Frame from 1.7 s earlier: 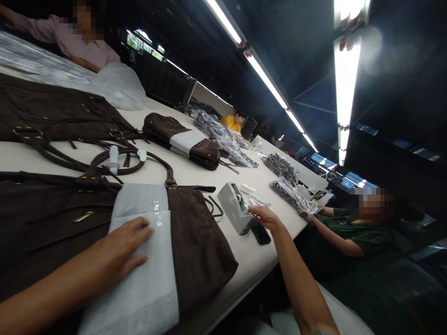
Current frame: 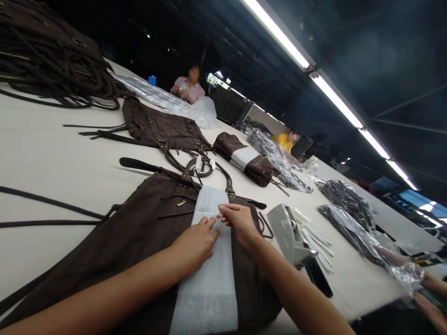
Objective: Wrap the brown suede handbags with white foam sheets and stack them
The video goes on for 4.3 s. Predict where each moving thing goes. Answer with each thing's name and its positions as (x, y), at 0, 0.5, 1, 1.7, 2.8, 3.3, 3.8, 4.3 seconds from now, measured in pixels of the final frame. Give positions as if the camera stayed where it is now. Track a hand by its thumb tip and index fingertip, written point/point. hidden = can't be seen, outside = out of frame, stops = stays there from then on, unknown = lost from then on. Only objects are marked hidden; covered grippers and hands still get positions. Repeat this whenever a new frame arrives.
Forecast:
brown suede handbag: (164, 247) (163, 251) (167, 239) (186, 219) (175, 238) (164, 254) (162, 260) (164, 257)
white foam sheet: (208, 265) (210, 264) (209, 261) (210, 238) (209, 261) (214, 260) stops
piece of clear tape: hidden hidden hidden hidden (308, 251) (205, 213) (200, 216) (202, 218)
left hand: (211, 252)/(220, 233) (206, 253)/(220, 233) (204, 256)/(215, 246) (195, 239)/(209, 236) (201, 251)/(215, 240) (205, 255)/(214, 240) (206, 258)/(214, 242) (210, 261)/(213, 246)
right hand: (217, 207)/(218, 208) (209, 211)/(219, 210) (208, 225)/(221, 226) (303, 236)/(305, 244) (305, 258)/(299, 258) (202, 205)/(204, 210) (197, 210)/(206, 202) (203, 224)/(210, 207)

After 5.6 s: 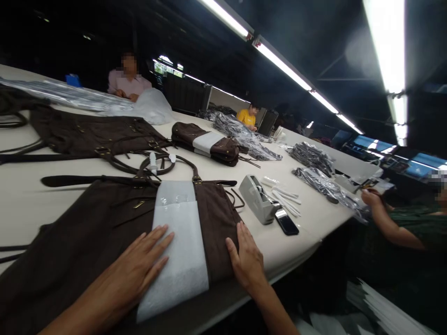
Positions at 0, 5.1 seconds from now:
brown suede handbag: (133, 242) (182, 101)
white foam sheet: (176, 247) (177, 106)
right hand: (229, 238)/(238, 223) (259, 108)/(257, 107)

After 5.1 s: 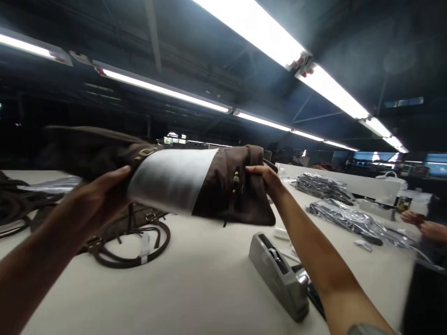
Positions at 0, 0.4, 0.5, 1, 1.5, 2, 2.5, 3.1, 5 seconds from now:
brown suede handbag: (175, 177) (210, 199) (212, 195) (208, 198) stops
white foam sheet: (171, 180) (205, 196) stops
brown suede handbag: (115, 223) (115, 223) (115, 223) (115, 223) (99, 221) (87, 270) (70, 324) outside (159, 289)
right hand: (243, 170)/(241, 168) (230, 198)/(233, 197) (221, 206)/(223, 203) (104, 291)/(107, 264) (106, 281)/(117, 272) outside outside outside outside/(277, 1)

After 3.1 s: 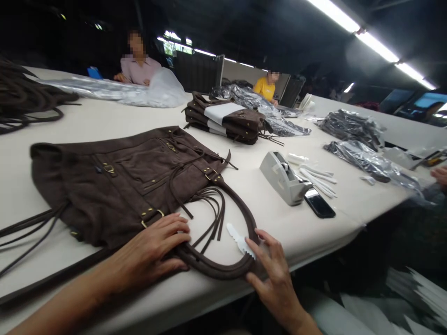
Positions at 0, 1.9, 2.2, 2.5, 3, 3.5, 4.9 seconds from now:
brown suede handbag: (126, 181) (185, 172) (196, 210) (185, 230) (172, 227) (185, 230) (176, 228)

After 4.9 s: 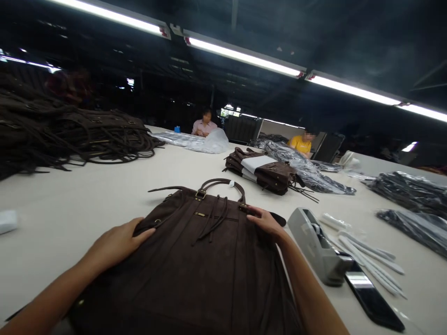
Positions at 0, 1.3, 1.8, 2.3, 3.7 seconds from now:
brown suede handbag: (196, 265) (203, 258) (194, 254) (181, 249) (172, 253)
right hand: (248, 217)/(248, 208) (274, 226)/(272, 231) unknown

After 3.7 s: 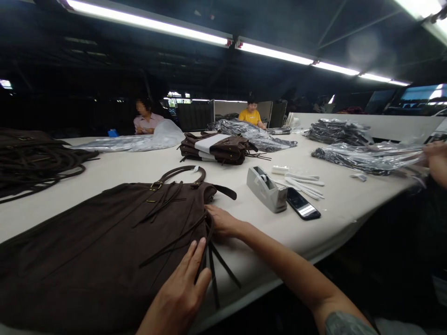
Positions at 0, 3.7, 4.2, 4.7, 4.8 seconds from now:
brown suede handbag: (115, 251) (169, 262) (178, 239) (160, 239) (160, 239)
left hand: (198, 277)/(203, 282) (137, 220)/(126, 228) (132, 202)/(133, 209) (78, 227)/(84, 226) (67, 256)/(79, 237)
right hand: (203, 228)/(193, 221) (226, 195)/(232, 204) (221, 187)/(224, 190) (203, 224)/(200, 214) (191, 269)/(183, 242)

